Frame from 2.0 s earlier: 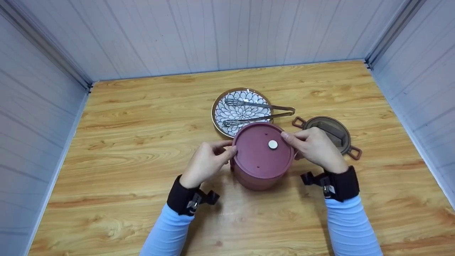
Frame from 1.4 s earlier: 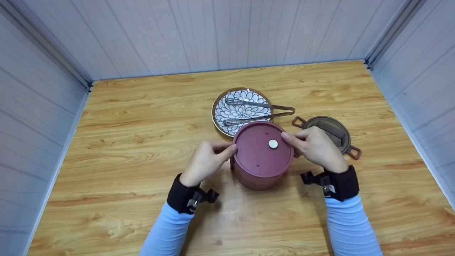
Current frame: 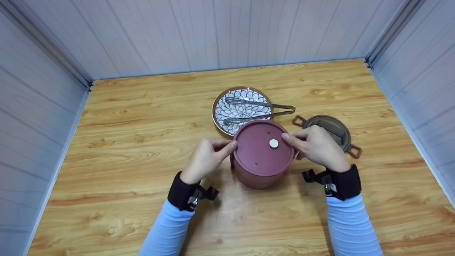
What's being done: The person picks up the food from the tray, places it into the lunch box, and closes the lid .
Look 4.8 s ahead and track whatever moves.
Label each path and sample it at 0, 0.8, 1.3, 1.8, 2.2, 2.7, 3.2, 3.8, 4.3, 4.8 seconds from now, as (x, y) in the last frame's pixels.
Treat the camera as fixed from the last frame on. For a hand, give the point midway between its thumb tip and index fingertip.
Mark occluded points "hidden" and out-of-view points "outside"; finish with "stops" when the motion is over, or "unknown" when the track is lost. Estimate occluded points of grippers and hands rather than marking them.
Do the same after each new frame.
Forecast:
left hand: (236, 143) (236, 144) (236, 144) (236, 143) (236, 144) (229, 149) (226, 156) (225, 144) (235, 143) (237, 145)
right hand: (282, 141) (284, 141) (285, 141) (286, 142) (287, 142) (287, 149) (291, 149) (294, 152) (289, 160) (289, 141)

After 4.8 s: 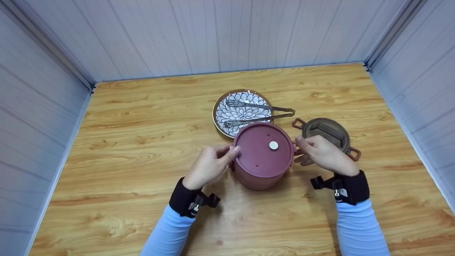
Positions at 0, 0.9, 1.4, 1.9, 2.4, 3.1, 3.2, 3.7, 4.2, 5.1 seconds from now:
right hand: (289, 143) (284, 154) (286, 154) (284, 152) (285, 154) (288, 155) (286, 155) (288, 155) (283, 152) (297, 132)

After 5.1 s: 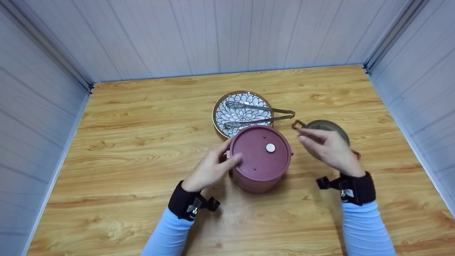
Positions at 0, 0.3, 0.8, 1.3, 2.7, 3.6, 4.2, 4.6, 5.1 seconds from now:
tinted transparent lid with handle and clasps: (326, 138) (326, 140) (339, 138) (320, 126) (258, 152) stops
left hand: (237, 144) (242, 153) (243, 155) (242, 155) (242, 162) (232, 156) (217, 139) (230, 146) (233, 144)
right hand: (297, 134) (323, 130) (341, 126) (329, 114) (254, 142) (257, 142) (265, 135) (267, 138) (266, 139)

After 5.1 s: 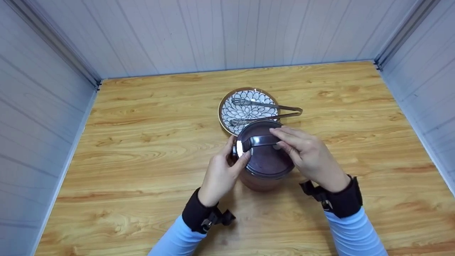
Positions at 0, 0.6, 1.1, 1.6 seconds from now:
right hand: (273, 136) (277, 131) (288, 136) (289, 136)

